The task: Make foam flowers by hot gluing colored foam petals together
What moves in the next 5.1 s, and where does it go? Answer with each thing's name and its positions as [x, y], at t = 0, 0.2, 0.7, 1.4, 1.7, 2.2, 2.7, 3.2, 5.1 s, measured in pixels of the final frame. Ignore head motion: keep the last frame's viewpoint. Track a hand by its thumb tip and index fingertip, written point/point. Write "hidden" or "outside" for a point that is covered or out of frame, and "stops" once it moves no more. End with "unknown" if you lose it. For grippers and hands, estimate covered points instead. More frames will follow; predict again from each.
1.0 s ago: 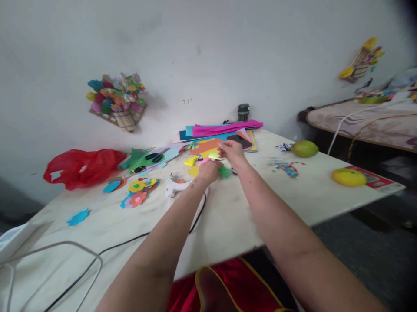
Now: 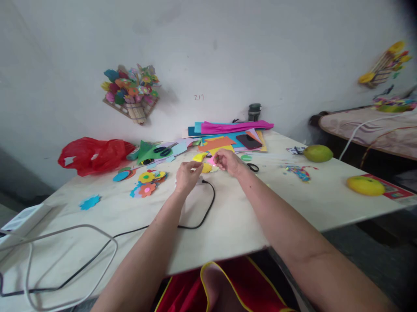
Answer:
left hand: [202, 166]/[202, 165] [198, 167]/[198, 165] [194, 166]/[195, 165] [191, 167]/[192, 166] stops
right hand: [218, 153]/[216, 157] [213, 154]/[214, 157] [211, 154]/[210, 160] [212, 153]/[214, 159] [214, 150]/[218, 160] [210, 156]/[214, 163] [211, 162]/[209, 162] [211, 156]/[212, 164] [210, 171]/[204, 167]

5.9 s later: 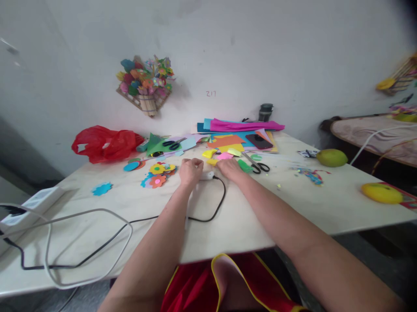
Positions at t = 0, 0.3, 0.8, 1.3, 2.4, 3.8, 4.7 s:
yellow foam flower: [212, 162] [213, 162] [215, 162] [214, 164] [212, 163] [211, 158] [204, 156]
right hand: [218, 167]/[218, 167] [218, 165]/[218, 166] [219, 163]/[220, 163] [220, 163]/[220, 165] [215, 168]/[216, 165] [215, 157]/[212, 156] [219, 157]/[217, 159]

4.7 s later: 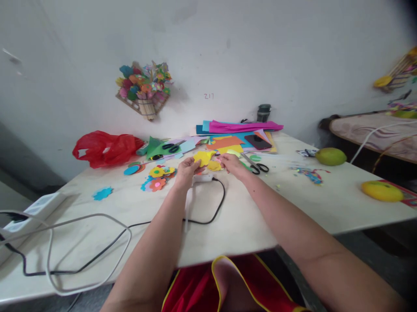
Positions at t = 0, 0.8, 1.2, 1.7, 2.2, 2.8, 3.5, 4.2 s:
yellow foam flower: [203, 159] [201, 157] [200, 158] [197, 158] [196, 157] [193, 157] [191, 157] [187, 155]
left hand: [203, 161]/[199, 161] [193, 160]/[196, 158] [195, 160]/[195, 159] [195, 159]/[193, 161] [195, 158]/[192, 161] [192, 158]/[188, 161] [191, 158]/[188, 161] [188, 158]/[186, 157]
right hand: [218, 159]/[216, 160] [217, 160]/[218, 163] [218, 163]/[219, 166] [220, 165]/[221, 166] [220, 164]/[219, 165] [212, 161]/[212, 162] [215, 160]/[214, 161] [210, 164]/[209, 164]

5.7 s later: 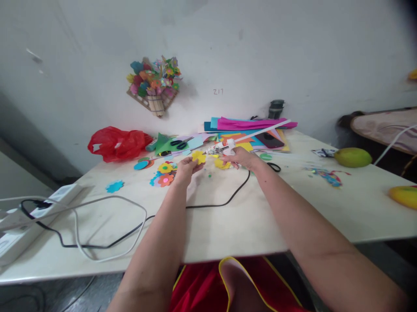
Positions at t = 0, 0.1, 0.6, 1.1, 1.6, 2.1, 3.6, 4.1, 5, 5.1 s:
yellow foam flower: [199, 158] [199, 157] [201, 158] [202, 158] [201, 159] [201, 158] [184, 145] [190, 146] [194, 148] [193, 148]
white hot glue gun: [225, 150] [225, 149] [224, 151] [223, 150] [224, 150] [223, 150] [209, 161] [203, 165] [211, 170] [211, 170]
left hand: [200, 160]/[198, 159] [200, 160]/[199, 159] [202, 162]/[199, 160] [202, 162]/[200, 160] [202, 162]/[200, 159] [202, 162]/[200, 159] [185, 149]/[183, 151] [191, 151]/[188, 152] [193, 153]/[193, 153] [194, 153]/[193, 153]
right hand: [221, 158]/[225, 162] [220, 159]/[225, 163] [218, 160]/[225, 162] [218, 160]/[225, 162] [219, 159]/[226, 161] [218, 160]/[227, 161] [215, 167]/[212, 161] [212, 170]/[205, 161] [209, 176]/[209, 176] [209, 176]/[209, 176]

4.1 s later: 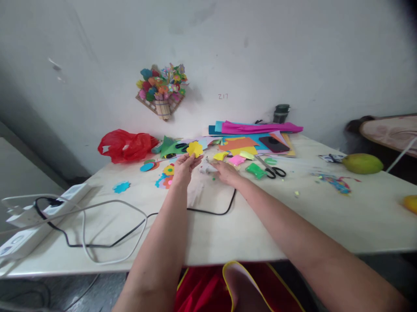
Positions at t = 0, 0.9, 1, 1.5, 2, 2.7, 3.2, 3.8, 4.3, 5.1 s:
yellow foam flower: [195, 149] [199, 152] [198, 152] [206, 156] [213, 162] [214, 162] [212, 161] [214, 161] [216, 164] [217, 164]
white hot glue gun: [208, 168] [216, 174] stops
small green flower center: [214, 179] [214, 179] hidden hidden hidden hidden hidden [214, 161] [215, 161] [217, 162]
left hand: [196, 154]/[193, 155] [198, 156]/[198, 156] [199, 156]/[198, 156] [206, 161]/[203, 161] [212, 165]/[212, 165] [212, 166]/[211, 166] [211, 164]/[210, 164] [212, 165]/[211, 164] [215, 166]/[210, 163] [215, 167]/[211, 167]
right hand: [216, 173]/[210, 164] [213, 180]/[213, 179] [213, 179]/[213, 179] [218, 157]/[217, 155] [215, 157]/[213, 157] [215, 159]/[214, 159] [214, 155]/[210, 159] [219, 152]/[219, 156] [214, 160]/[223, 164] [215, 158]/[223, 164]

